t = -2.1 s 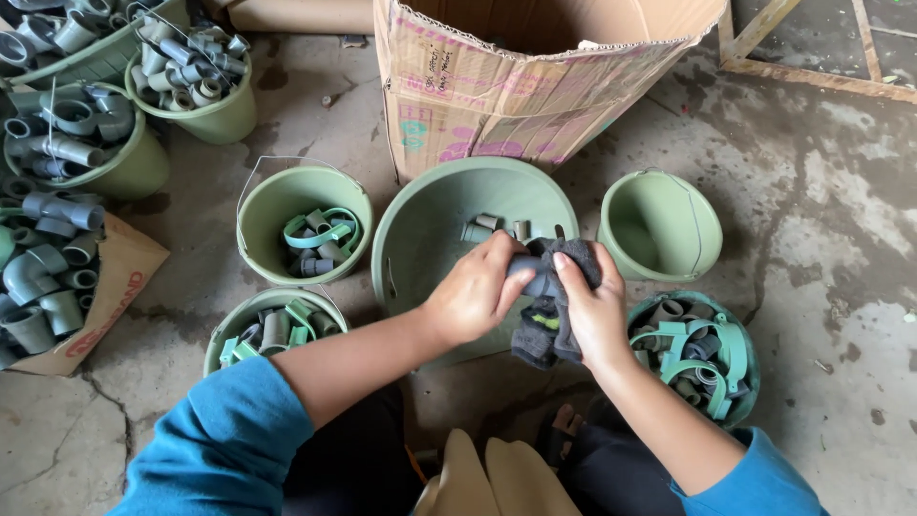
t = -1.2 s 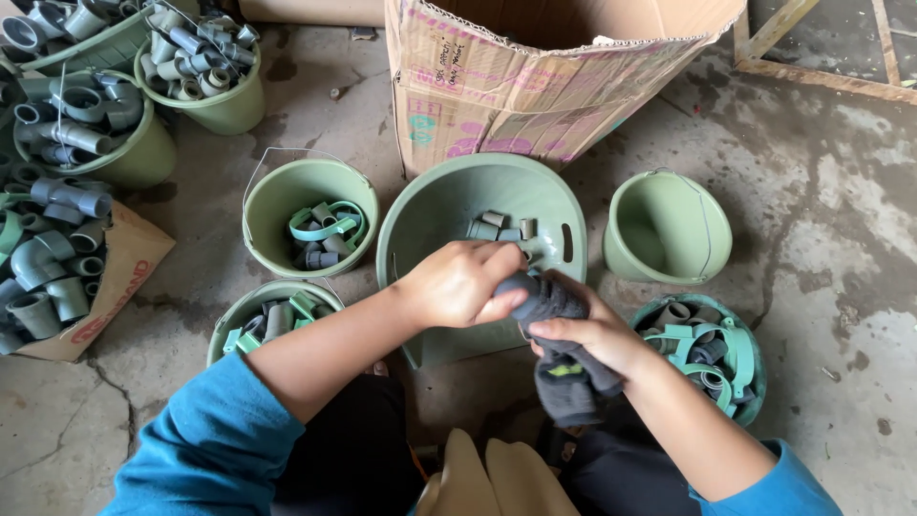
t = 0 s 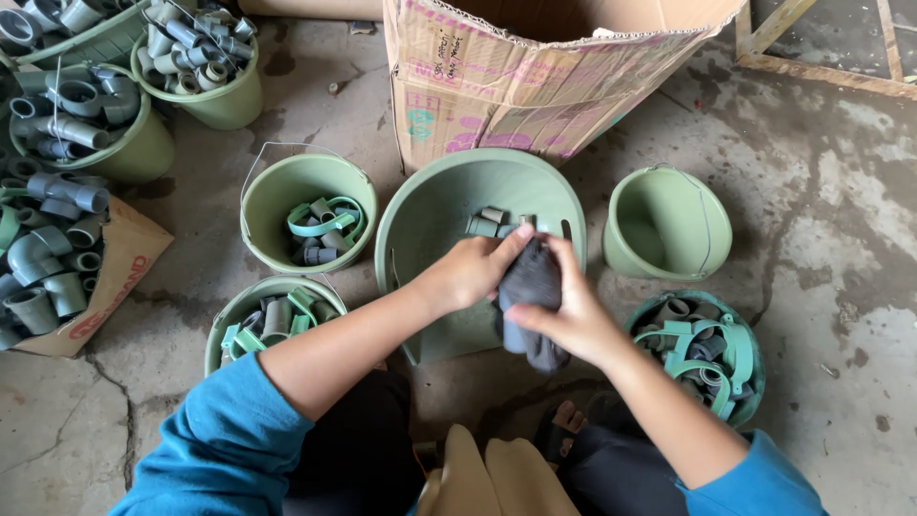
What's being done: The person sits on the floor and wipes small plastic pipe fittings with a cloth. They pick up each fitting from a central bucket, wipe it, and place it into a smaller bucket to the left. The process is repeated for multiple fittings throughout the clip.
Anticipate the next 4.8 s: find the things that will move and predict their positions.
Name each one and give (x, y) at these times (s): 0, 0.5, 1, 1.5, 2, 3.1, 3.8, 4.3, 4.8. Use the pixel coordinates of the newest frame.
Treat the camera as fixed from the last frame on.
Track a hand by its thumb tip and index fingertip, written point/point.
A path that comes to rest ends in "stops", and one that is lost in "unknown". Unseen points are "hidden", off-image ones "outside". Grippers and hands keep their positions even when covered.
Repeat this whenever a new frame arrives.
dark grey cloth with green patch: (533, 298) (575, 271) (602, 256) (626, 255) (564, 399) (570, 287) (594, 305) (595, 303) (578, 309)
grey plastic reducer pipe fitting: (516, 327) (572, 271) (601, 259) (551, 263) (535, 356) (528, 277) (509, 262) (541, 257) (529, 247)
left hand: (526, 231)/(515, 274) (537, 272)/(539, 275) (551, 285)/(539, 266) (527, 252)/(513, 223) (533, 348)/(544, 327) (515, 236)/(531, 267) (498, 216)/(500, 245) (510, 236)/(504, 238) (510, 233)/(493, 239)
right hand: (503, 319)/(528, 240) (580, 250)/(589, 225) (645, 218)/(638, 223) (601, 292)/(634, 218) (534, 406)/(531, 362) (526, 313)/(567, 243) (576, 294)/(605, 238) (587, 275)/(608, 242) (568, 289)/(585, 261)

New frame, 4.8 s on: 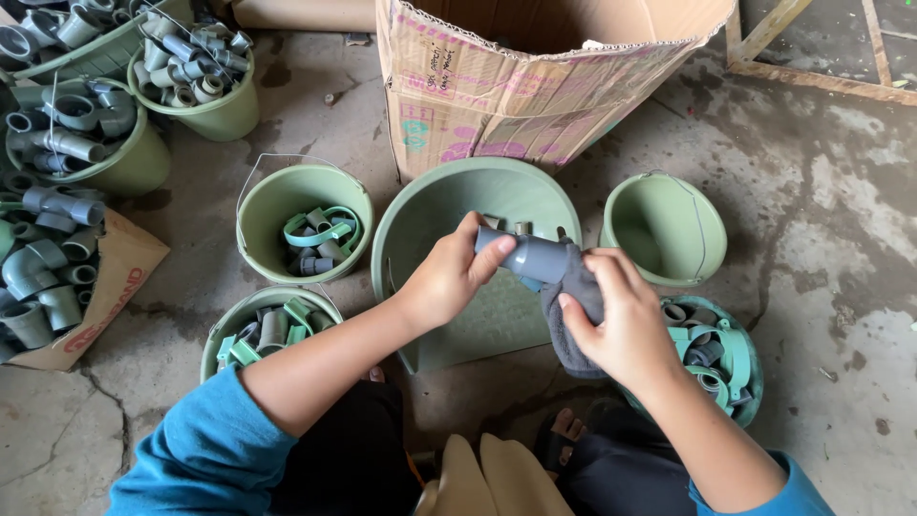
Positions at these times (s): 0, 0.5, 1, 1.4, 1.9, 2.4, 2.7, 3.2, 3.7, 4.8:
dark grey cloth with green patch: (575, 315) (569, 342) (561, 341) (550, 269) (568, 260) (574, 313) (587, 300) (579, 306) (559, 289) (632, 262)
grey plastic reducer pipe fitting: (524, 254) (516, 273) (510, 267) (492, 270) (503, 266) (480, 229) (470, 261) (505, 284) (489, 313) (509, 265)
left hand: (506, 240)/(489, 246) (511, 265)/(501, 246) (498, 244)/(488, 254) (475, 227)/(471, 266) (486, 221)/(479, 269) (468, 211)/(476, 195) (496, 246)/(497, 245) (486, 307)/(499, 265) (504, 295)/(518, 312) (533, 316)/(520, 219)
right hand: (565, 295)/(580, 267) (556, 319)/(570, 288) (543, 315)/(559, 300) (560, 281)/(545, 286) (569, 265)/(558, 266) (574, 295)/(559, 256) (589, 270)/(582, 240) (563, 296)/(564, 263) (556, 297)/(553, 301) (679, 260)/(676, 218)

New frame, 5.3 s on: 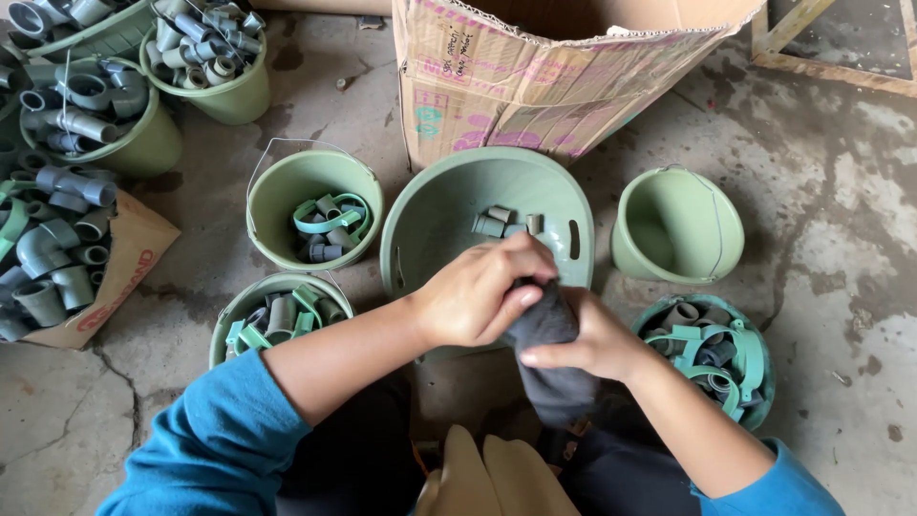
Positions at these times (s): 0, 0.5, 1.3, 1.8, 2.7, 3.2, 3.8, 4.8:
dark grey cloth with green patch: (553, 358) (565, 315) (500, 256) (418, 221) (394, 231) (510, 272) (597, 325) (570, 331)
grey plastic reducer pipe fitting: (527, 294) (557, 247) (451, 223) (310, 204) (292, 224) (285, 231) stops
left hand: (530, 295)/(551, 271) (542, 282)/(542, 272) (467, 252)/(467, 207) (331, 217)/(310, 184) (295, 234)/(280, 228) (513, 222)/(504, 226) (542, 302)/(530, 292) (541, 284)/(545, 269)
right hand: (528, 361)/(527, 318) (536, 290)/(540, 261) (508, 212)/(494, 217) (390, 207)/(410, 204) (376, 215)/(394, 203) (523, 237)/(512, 242) (622, 291)/(597, 299) (588, 307)/(587, 316)

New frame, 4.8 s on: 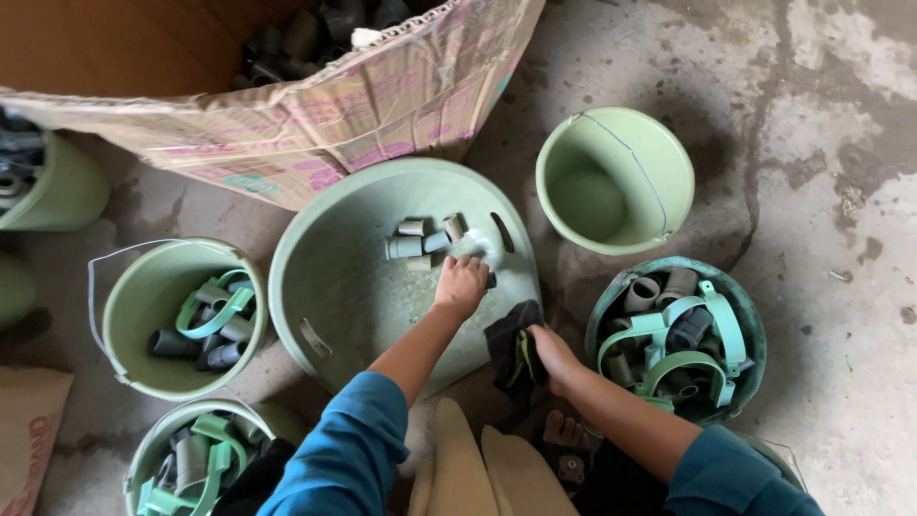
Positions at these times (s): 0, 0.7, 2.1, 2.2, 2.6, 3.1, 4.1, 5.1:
dark grey cloth with green patch: (517, 355) (433, 385) (428, 440) (425, 445) (446, 440) (429, 478) (445, 418) (438, 494)
small blue plastic pipe fitting: (486, 278) (388, 395) hidden hidden hidden (391, 443) (378, 409) (373, 448)
left hand: (481, 292)/(480, 276) (396, 412)/(388, 388) (387, 411)/(413, 414) (394, 431)/(399, 417) (407, 449)/(398, 411) (397, 465)/(389, 418) (358, 409)/(393, 366) (343, 397)/(360, 471)
right hand: (526, 327)/(534, 325) (442, 354)/(425, 349) (405, 422)/(422, 408) (405, 413)/(427, 401) (429, 398)/(444, 380) (397, 421)/(417, 424) (464, 395)/(445, 341) (426, 465)/(413, 458)

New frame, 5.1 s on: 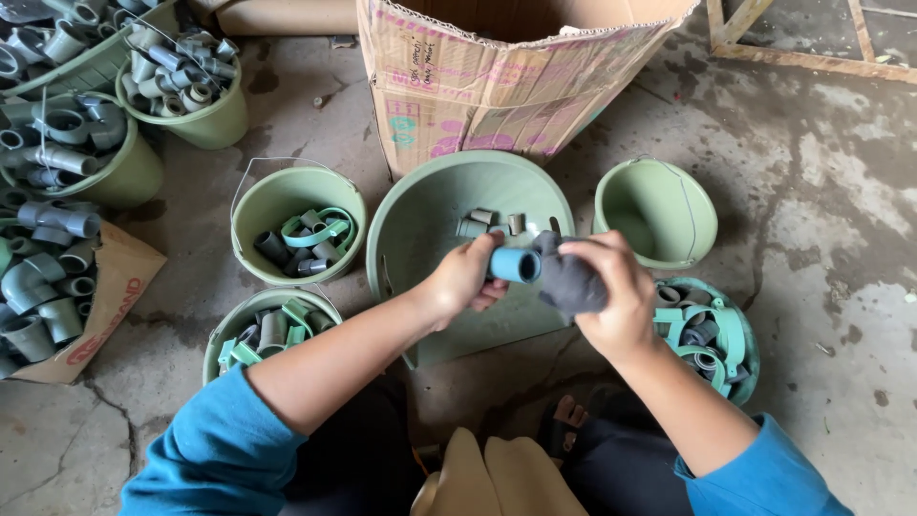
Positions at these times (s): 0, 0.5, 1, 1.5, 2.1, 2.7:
dark grey cloth with green patch: (569, 278) (541, 296) (564, 313) (566, 315) (545, 322) (520, 285)
small blue plastic pipe fitting: (513, 265) (497, 249) (528, 271) (527, 258) (507, 269) (496, 285)
left hand: (502, 228)/(501, 277) (478, 208)/(479, 261) (516, 257)/(496, 264) (517, 247)/(502, 248) (481, 240)/(487, 251) (484, 249)/(485, 293)
right hand: (563, 261)/(563, 246) (530, 305)/(539, 260) (546, 284)/(553, 272) (559, 267)/(542, 247) (529, 279)/(536, 269) (510, 294)/(511, 293)

